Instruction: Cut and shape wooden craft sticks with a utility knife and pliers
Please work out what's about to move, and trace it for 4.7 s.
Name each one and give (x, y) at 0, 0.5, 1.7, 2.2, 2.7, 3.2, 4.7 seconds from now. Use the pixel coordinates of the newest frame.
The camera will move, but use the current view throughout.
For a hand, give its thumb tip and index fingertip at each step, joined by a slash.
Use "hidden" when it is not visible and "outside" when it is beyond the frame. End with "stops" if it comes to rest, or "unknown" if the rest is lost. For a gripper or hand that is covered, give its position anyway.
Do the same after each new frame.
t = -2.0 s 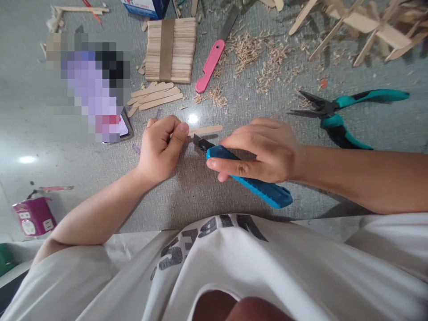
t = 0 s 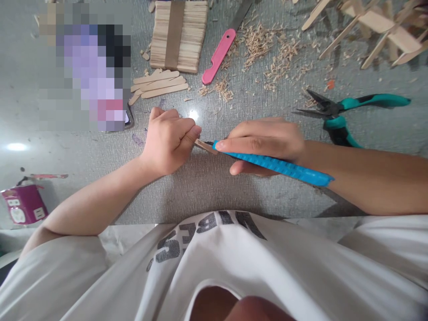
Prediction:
blue utility knife: (264, 161) (264, 160) (270, 157) (283, 149) (292, 138) hidden (280, 158)
wooden craft stick: (199, 143) (199, 142) (199, 140) (203, 141) (205, 139) (207, 136) (207, 126)
left hand: (198, 128)/(182, 144) (197, 125)/(184, 142) (196, 123)/(179, 142) (201, 126)/(183, 141) (200, 122)/(185, 140) (201, 126)/(187, 136) (194, 117)/(192, 126)
right hand: (228, 173)/(214, 154) (226, 173)/(212, 149) (229, 157)/(218, 145) (235, 157)/(223, 144) (238, 151)/(225, 137) unknown

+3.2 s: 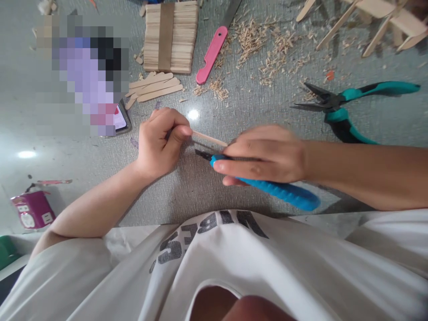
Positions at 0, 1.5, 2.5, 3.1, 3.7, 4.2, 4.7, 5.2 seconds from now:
blue utility knife: hidden (275, 156) (266, 158) (274, 138) (278, 130) (284, 132) (283, 130) (286, 125)
wooden craft stick: (202, 136) (202, 126) (195, 129) (196, 137) (197, 142) (199, 143) (200, 146) (199, 141)
left hand: (194, 127)/(184, 137) (188, 118)/(188, 127) (184, 124)/(189, 132) (188, 126)/(189, 135) (194, 131)/(193, 141) (193, 131)/(192, 140) stops

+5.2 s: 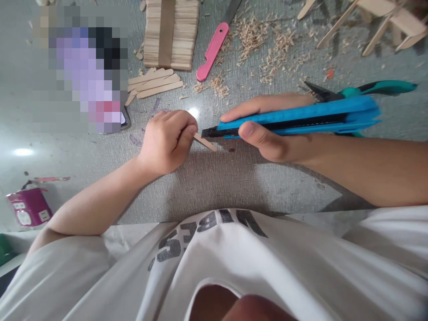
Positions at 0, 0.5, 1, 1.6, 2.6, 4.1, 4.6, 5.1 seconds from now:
blue utility knife: (286, 121) (297, 121) (315, 121) (299, 107) (274, 128) (277, 117) (262, 161) (241, 158)
wooden craft stick: (199, 138) (194, 133) (205, 132) (198, 125) (193, 124) (192, 121) (194, 121) (194, 115)
left hand: (192, 127)/(191, 135) (188, 122)/(186, 131) (189, 144)/(197, 147) (185, 124)/(191, 123) (188, 120)/(190, 121) (183, 117)/(178, 112) (180, 115)/(189, 120) (181, 111)/(183, 111)
right hand: (231, 128)/(219, 129) (229, 137)/(226, 145) (248, 127)/(234, 119) (244, 112)/(229, 101) (227, 134)/(218, 120) (236, 131)/(222, 104) (223, 164)/(207, 148) (216, 150)/(204, 143)

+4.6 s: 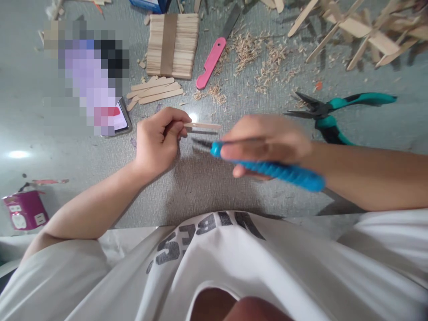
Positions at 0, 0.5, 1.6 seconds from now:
blue utility knife: (259, 165) (240, 162) (238, 162)
left hand: (182, 119)/(190, 124) (183, 116)/(184, 117) (179, 118)/(174, 111)
right hand: (223, 168)/(207, 152) (215, 154)/(204, 147) (214, 153)/(203, 149)

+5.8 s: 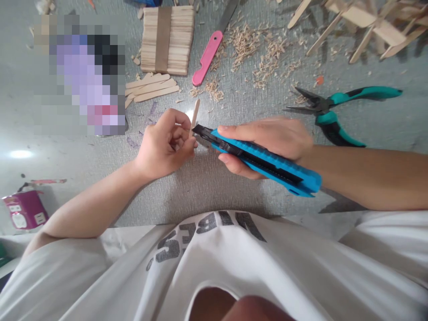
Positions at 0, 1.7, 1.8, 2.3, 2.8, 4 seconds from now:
blue utility knife: (255, 160) (266, 153) (266, 161) (246, 169) (239, 177) (255, 166)
wooden craft stick: (194, 122) (189, 139) (186, 136) (189, 137) (190, 140) (190, 141)
left hand: (193, 142)/(189, 132) (193, 125)/(186, 133) (190, 121)/(183, 130) (192, 122)/(180, 136) (192, 124)/(180, 138) (197, 126)/(187, 138)
right hand: (215, 156)/(208, 139) (222, 160)/(209, 148) (223, 166)/(210, 157) (216, 163)/(207, 154) (214, 167)/(205, 159) (221, 164)/(206, 153)

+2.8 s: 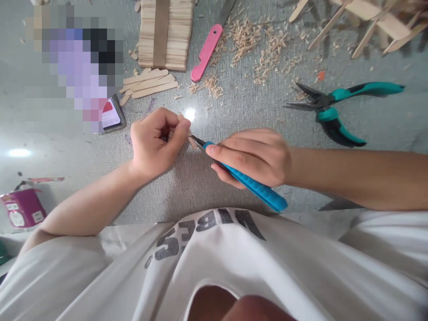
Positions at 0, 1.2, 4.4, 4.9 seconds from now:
blue utility knife: (239, 174) (254, 163) (254, 169) (253, 169)

